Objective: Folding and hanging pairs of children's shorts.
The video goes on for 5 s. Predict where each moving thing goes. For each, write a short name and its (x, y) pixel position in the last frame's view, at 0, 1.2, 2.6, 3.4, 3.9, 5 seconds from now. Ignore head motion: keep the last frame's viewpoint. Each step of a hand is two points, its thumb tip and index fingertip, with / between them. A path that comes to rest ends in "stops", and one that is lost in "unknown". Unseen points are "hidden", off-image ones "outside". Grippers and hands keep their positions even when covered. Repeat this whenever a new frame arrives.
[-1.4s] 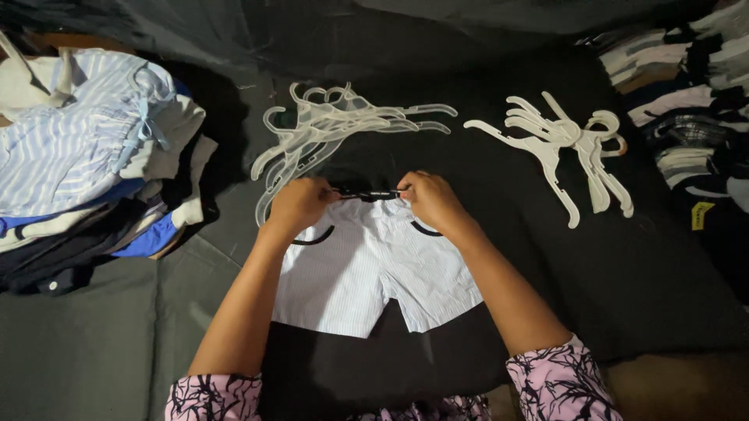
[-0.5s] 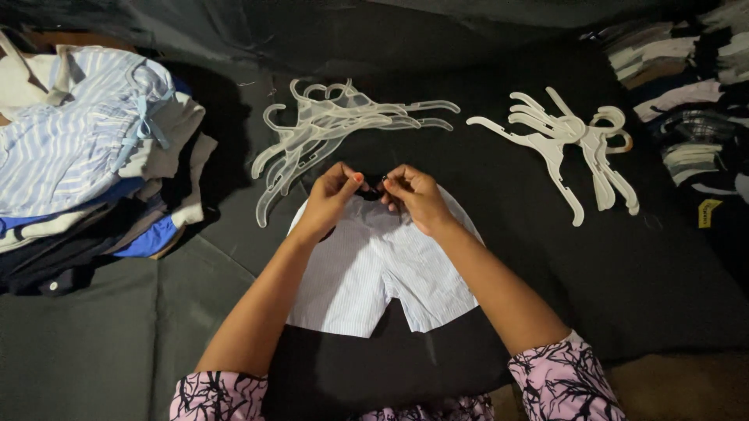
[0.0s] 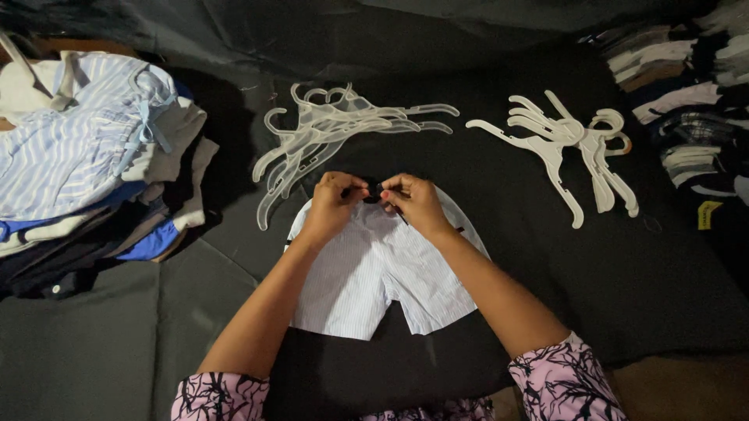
left hand: (368, 190)/(365, 188) (368, 195)/(371, 187) (376, 208)/(366, 195) (364, 204)/(368, 210) (378, 210)/(370, 204) (376, 207)/(375, 199)
right hand: (381, 194)/(382, 186) (374, 204)/(371, 202) (383, 198)/(380, 191) (383, 206)/(381, 205) stops

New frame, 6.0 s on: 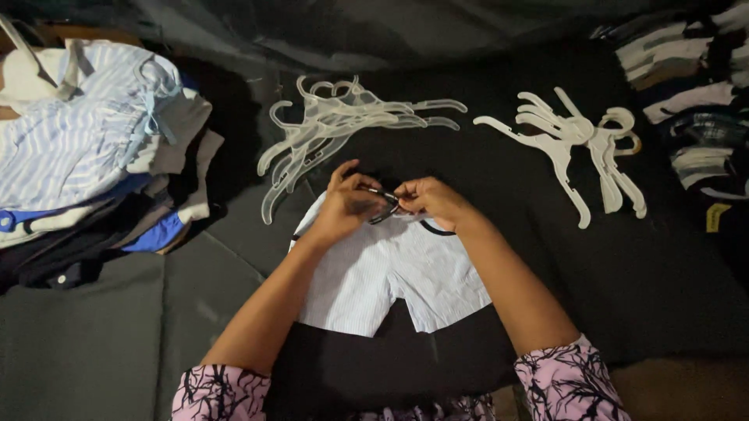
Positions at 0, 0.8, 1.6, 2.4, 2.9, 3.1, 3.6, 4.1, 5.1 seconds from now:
pale striped shorts with black trim: (390, 257) (390, 257) (391, 255) (390, 254) (388, 253) (387, 255) (387, 253) (401, 243) (401, 243)
left hand: (383, 208)/(384, 205) (382, 202)/(375, 198) (370, 215)/(364, 207) (370, 212)/(358, 197) (357, 199)/(352, 196) (353, 200)/(346, 194) (337, 203)/(330, 174) (388, 251)/(381, 192) (378, 307)/(388, 263)
right hand: (395, 204)/(391, 199) (385, 201)/(384, 193) (396, 199)/(392, 191) (391, 201)/(390, 186) (395, 190)/(394, 181) (398, 189)/(395, 182) (419, 195)/(418, 171) (386, 235)/(391, 194) (434, 274)/(426, 236)

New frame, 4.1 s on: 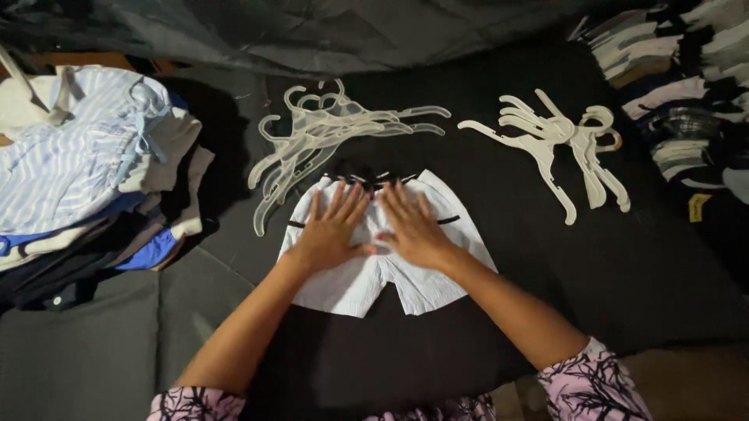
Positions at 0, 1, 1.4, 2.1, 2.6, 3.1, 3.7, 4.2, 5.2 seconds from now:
pale striped shorts with black trim: (378, 240) (378, 240) (378, 240) (378, 240) (378, 240) (378, 240) (378, 240) (378, 240) (410, 241)
white plastic hanger: (535, 147) (535, 147) (535, 147) (520, 155) (521, 157) (532, 147) (524, 155) stops
left hand: (379, 255)/(369, 196) (369, 312)/(378, 267) (343, 217)/(345, 190) (340, 195)/(332, 166) (340, 198)/(334, 179) (341, 200)/(342, 184) (357, 210)/(358, 178) (377, 289)/(380, 237) (358, 244)/(362, 227)
right hand: (376, 239)/(380, 197) (426, 276)/(416, 238) (516, 192)/(527, 172) (522, 197)/(530, 188) (524, 194)/(537, 192) (532, 188)/(544, 182) (504, 194)/(521, 177) (403, 255)/(394, 219) (485, 190)/(492, 159)

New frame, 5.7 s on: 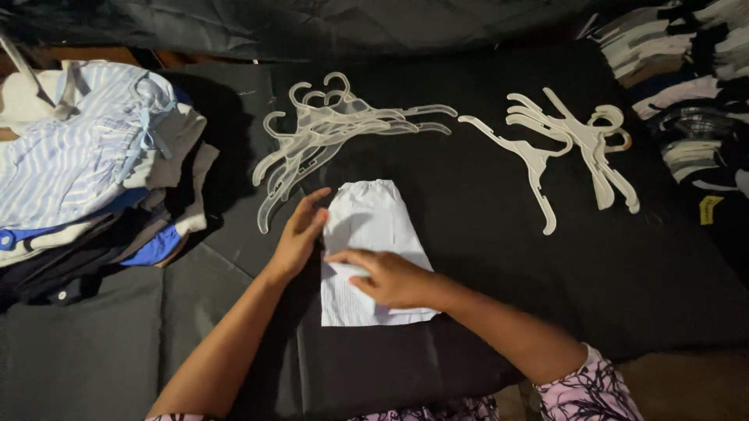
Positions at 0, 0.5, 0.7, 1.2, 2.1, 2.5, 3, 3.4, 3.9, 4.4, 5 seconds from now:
left hand: (323, 214)/(325, 192) (327, 232)/(334, 213) (340, 232)/(352, 208) (354, 269)/(347, 218) (348, 309)/(354, 252) (370, 252)/(363, 203) (374, 205)/(359, 198) (384, 207)/(374, 195) (340, 190)/(355, 184) (380, 250)/(370, 191) (343, 293)/(354, 226)
right hand: (352, 284)/(328, 262) (358, 253)/(359, 211) (373, 247)/(366, 200) (372, 247)/(376, 207) (388, 266)/(390, 226) (362, 238)/(363, 203) (401, 238)/(398, 215) (393, 243)/(382, 230) (417, 253)/(407, 228) (410, 206)/(422, 176) (368, 230)/(366, 194)

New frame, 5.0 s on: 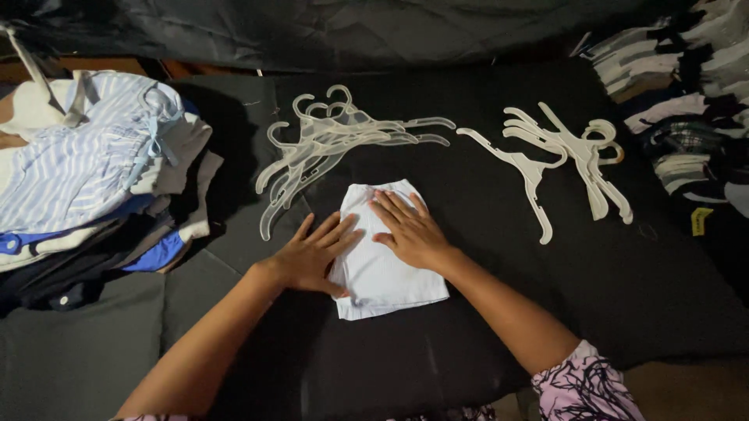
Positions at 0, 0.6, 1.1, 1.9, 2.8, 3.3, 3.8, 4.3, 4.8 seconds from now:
left hand: (348, 299)/(360, 233) (379, 297)/(372, 235) (397, 271)/(380, 209) (393, 242)/(384, 207) (303, 230)/(286, 196) (382, 259)/(377, 216) (380, 296)/(383, 256) (356, 258)/(346, 225) (369, 254)/(368, 216)
right hand: (373, 238)/(371, 202) (380, 264)/(381, 228) (382, 236)/(378, 204) (410, 208)/(416, 203) (415, 215)/(414, 208) (397, 232)/(393, 202) (393, 268)/(390, 229) (424, 234)/(436, 199) (405, 221)/(404, 191)

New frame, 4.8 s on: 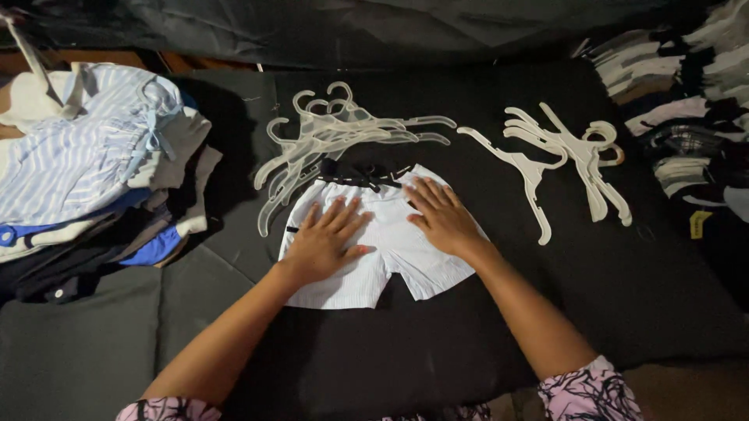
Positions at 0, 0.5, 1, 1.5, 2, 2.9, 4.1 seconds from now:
white plastic hanger: (527, 166) (527, 166) (527, 166) (505, 178) (495, 191) (549, 158) (379, 228)
left hand: (370, 251)/(370, 213) (383, 294)/(387, 256) (340, 219)/(333, 196) (337, 200)/(323, 172) (337, 197)/(332, 174) (326, 197)/(339, 184) (338, 196)/(339, 185)
right hand: (406, 219)/(406, 189) (387, 262)/(382, 227) (470, 194)/(481, 180) (505, 204)/(504, 197) (513, 207)/(505, 184) (577, 156)/(568, 158) (386, 228)/(389, 214)

